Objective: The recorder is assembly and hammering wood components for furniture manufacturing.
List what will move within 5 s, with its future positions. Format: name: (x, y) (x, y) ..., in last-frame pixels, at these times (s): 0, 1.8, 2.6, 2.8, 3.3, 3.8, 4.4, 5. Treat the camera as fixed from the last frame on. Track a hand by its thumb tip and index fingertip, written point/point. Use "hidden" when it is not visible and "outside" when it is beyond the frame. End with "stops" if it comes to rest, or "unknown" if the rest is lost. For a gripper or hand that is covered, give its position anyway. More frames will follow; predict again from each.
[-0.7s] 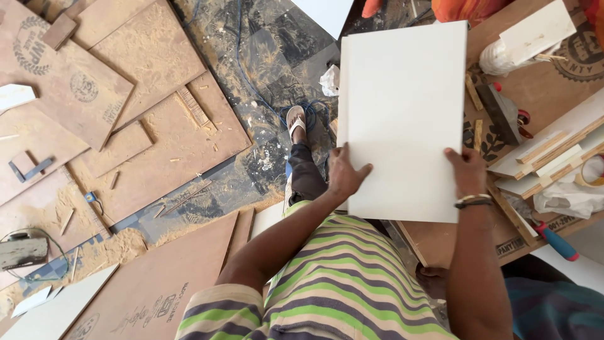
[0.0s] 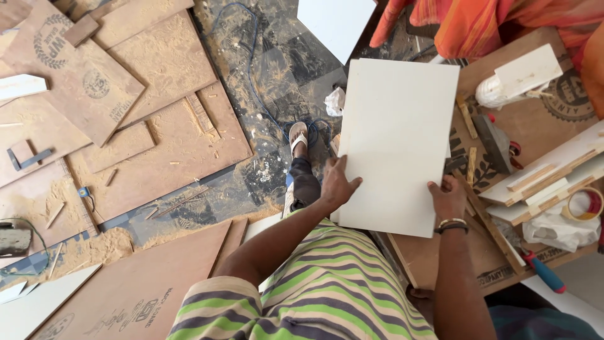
stack of white laminated boards: (396, 146) (411, 182) (388, 150) (397, 155) (413, 156) (423, 163) (394, 141) (441, 195)
left hand: (361, 181)/(343, 156) (336, 241)/(332, 230) (327, 227)/(324, 222) (328, 227)/(326, 222) (369, 139)/(355, 103) (403, 103)/(407, 52) (386, 92)/(383, 53) (391, 219)/(382, 190)
right hand: (432, 182)/(441, 176) (397, 246)/(412, 222) (424, 245)/(427, 243) (428, 248)/(430, 246) (434, 248)/(423, 254) (437, 248)/(426, 252) (422, 231)/(417, 238) (443, 270)/(447, 268)

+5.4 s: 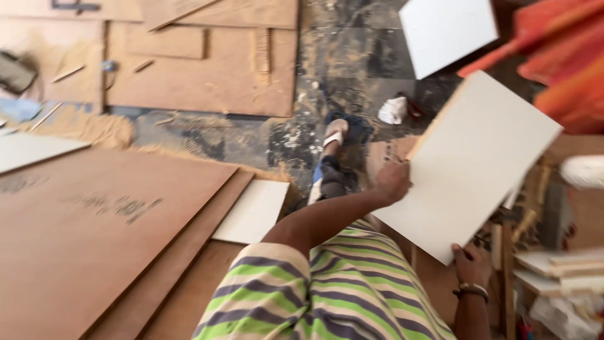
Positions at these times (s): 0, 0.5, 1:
stack of white laminated boards: (468, 165) (469, 163) (539, 190)
left hand: (410, 184)/(403, 172) (395, 200)/(394, 172) (164, 238)/(152, 245)
right hand: (452, 245)/(458, 248) (468, 241)/(478, 244) (437, 171)/(458, 173)

